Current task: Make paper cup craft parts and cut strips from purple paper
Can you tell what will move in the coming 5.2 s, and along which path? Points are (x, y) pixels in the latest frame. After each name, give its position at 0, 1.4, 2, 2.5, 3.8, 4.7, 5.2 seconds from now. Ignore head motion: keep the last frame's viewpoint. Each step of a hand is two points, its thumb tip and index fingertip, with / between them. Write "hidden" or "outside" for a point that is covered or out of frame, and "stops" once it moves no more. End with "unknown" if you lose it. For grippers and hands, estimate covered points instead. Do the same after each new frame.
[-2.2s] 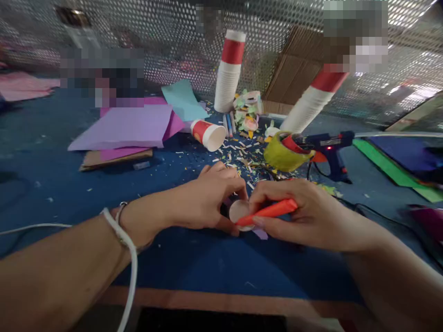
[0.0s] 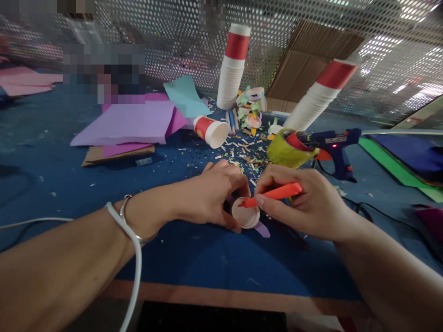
orange marker: (271, 196) (279, 199) (278, 191) (271, 192) (277, 201) (272, 196) (278, 202)
right hand: (258, 199)/(262, 202) (269, 204)/(275, 208) (266, 192)/(271, 198) (259, 194)/(263, 200) (262, 204)/(270, 210) (256, 198)/(265, 203) (267, 204)/(273, 212)

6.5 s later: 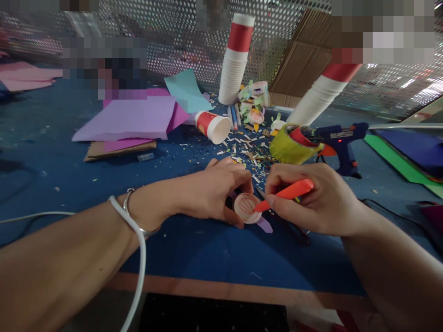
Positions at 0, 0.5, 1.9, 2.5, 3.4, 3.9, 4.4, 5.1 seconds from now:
right hand: (267, 197)/(276, 204) (268, 187)/(274, 198) (262, 191)/(278, 199) (266, 191)/(278, 200) (268, 190)/(278, 196) (267, 201)/(274, 209) (270, 192)/(278, 200) (258, 193)/(267, 199)

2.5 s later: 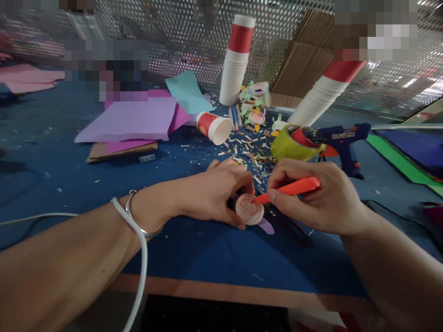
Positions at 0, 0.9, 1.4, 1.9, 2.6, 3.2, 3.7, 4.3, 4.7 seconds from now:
orange marker: (286, 191) (285, 191) (282, 200) (285, 193) (278, 193) (276, 195) (275, 204) (282, 201) (281, 203)
right hand: (268, 192)/(280, 201) (270, 191)/(279, 197) (269, 203)/(276, 210) (272, 193)/(280, 201) (260, 195)/(269, 201) (259, 199)/(270, 203) (260, 209)/(267, 213) (264, 204)/(277, 211) (266, 208)/(279, 215)

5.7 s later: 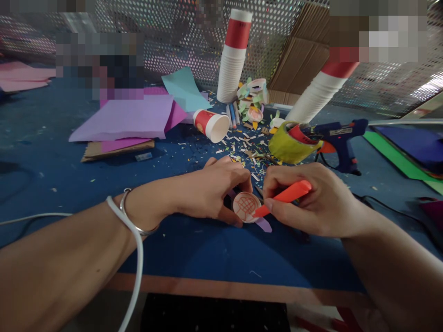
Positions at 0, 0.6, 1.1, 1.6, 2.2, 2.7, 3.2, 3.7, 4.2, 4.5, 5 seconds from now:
orange marker: (282, 199) (284, 191) (282, 189) (284, 187) (280, 187) (278, 187) (274, 191) (272, 191) (273, 192) (271, 191) (272, 197)
right hand: (271, 203)/(281, 210) (272, 193)/(280, 202) (271, 190)/(281, 197) (272, 187)/(277, 196) (263, 187)/(275, 195) (260, 187)/(272, 195) (258, 193)/(267, 198) (257, 190)/(265, 198) (254, 195)/(262, 199) (255, 193)/(261, 197) (254, 201)/(264, 208)

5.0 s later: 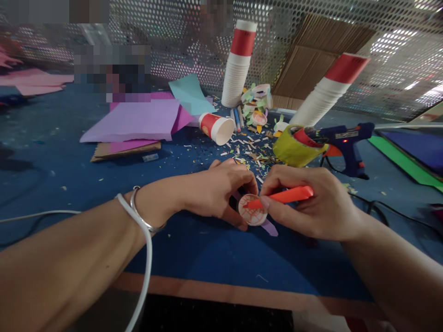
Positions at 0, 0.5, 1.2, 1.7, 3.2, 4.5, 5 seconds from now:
round paper cup base with purple strip: (253, 210) (252, 211) (248, 201) (247, 182) (248, 143) (244, 138) (249, 141)
orange marker: (279, 198) (285, 199) (320, 167) (284, 166) (271, 188) stops
blue hot glue gun: (347, 142) (347, 142) (347, 142) (347, 142) (347, 142) (337, 137) (395, 123)
left hand: (248, 231)/(251, 200) (249, 233)/(249, 200) (243, 220)/(249, 191) (241, 198)/(253, 170) (258, 139)/(249, 141) (244, 128)/(249, 133) (244, 137)/(246, 135)
right hand: (261, 202)/(271, 209) (264, 201)/(277, 208) (297, 162)/(301, 172) (272, 167)/(264, 166) (279, 146)/(274, 154) (332, 148)/(340, 147) (349, 139)/(358, 143)

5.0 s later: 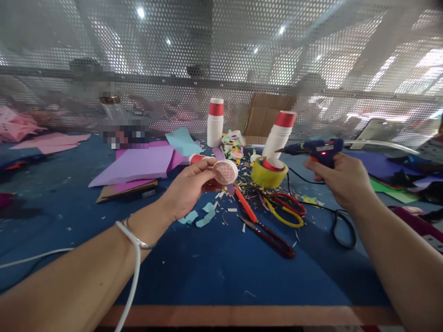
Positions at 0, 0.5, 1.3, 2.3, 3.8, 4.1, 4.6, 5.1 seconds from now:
round paper cup base with purple strip: (225, 172) (232, 184) (234, 189) (232, 188) (236, 184) (228, 174) (228, 172) (223, 169)
blue hot glue gun: (318, 151) (296, 163) (288, 167) (287, 168) (289, 168) (315, 152) (297, 157) (290, 162)
left hand: (221, 170)/(223, 169) (227, 182)/(229, 181) (230, 186)/(233, 184) (228, 184)/(233, 187) (228, 181)/(231, 177) (222, 171)/(225, 166) (222, 170)/(222, 164) (216, 168)/(220, 164)
right hand: (300, 164)/(308, 166) (287, 176)/(291, 179) (283, 182)/(299, 189) (283, 182)/(298, 190) (287, 180)/(303, 185) (300, 166)/(318, 173) (293, 165)/(301, 163) (292, 170)/(300, 171)

